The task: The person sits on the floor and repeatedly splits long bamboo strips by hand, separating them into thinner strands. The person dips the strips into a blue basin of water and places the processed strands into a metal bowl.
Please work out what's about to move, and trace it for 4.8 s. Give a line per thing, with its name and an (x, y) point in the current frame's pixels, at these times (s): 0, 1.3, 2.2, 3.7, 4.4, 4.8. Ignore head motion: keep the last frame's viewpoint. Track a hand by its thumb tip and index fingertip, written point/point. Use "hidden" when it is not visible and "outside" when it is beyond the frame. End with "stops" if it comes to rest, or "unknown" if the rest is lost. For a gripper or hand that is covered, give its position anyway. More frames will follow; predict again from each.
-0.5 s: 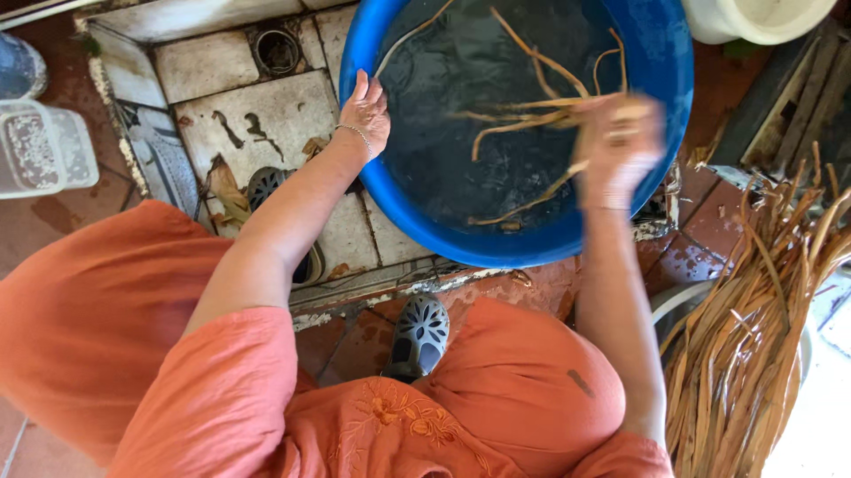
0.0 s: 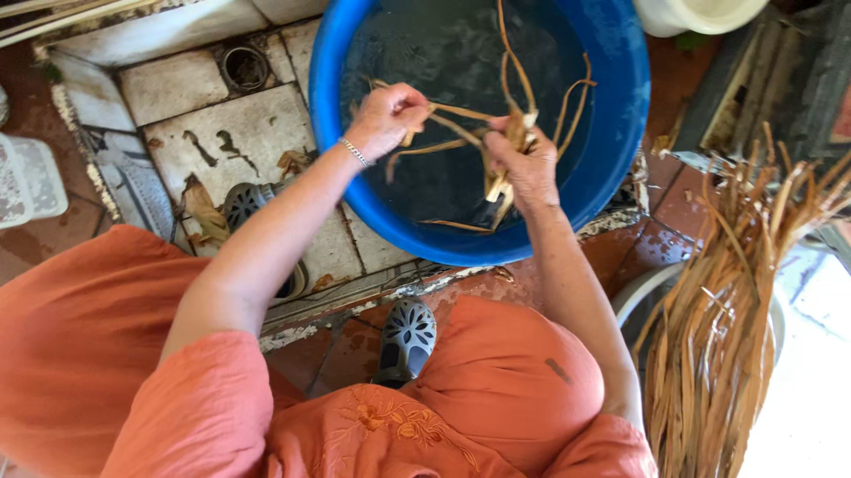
bunch of tan bamboo strips: (503, 133) (525, 158) (539, 129) (425, 157) (471, 101) (468, 121)
single thin bamboo strip: (455, 112) (523, 155) hidden hidden hidden hidden
left hand: (427, 115)/(425, 113) (476, 184)/(470, 201) (531, 166)/(545, 117) (405, 150)/(416, 129) (399, 139)/(405, 105) (404, 166)/(410, 114)
right hand: (490, 137)/(494, 128) (591, 116)/(589, 117) (681, 60)/(650, 83) (504, 157)/(511, 154) (572, 150)/(579, 151) (555, 146)/(564, 143)

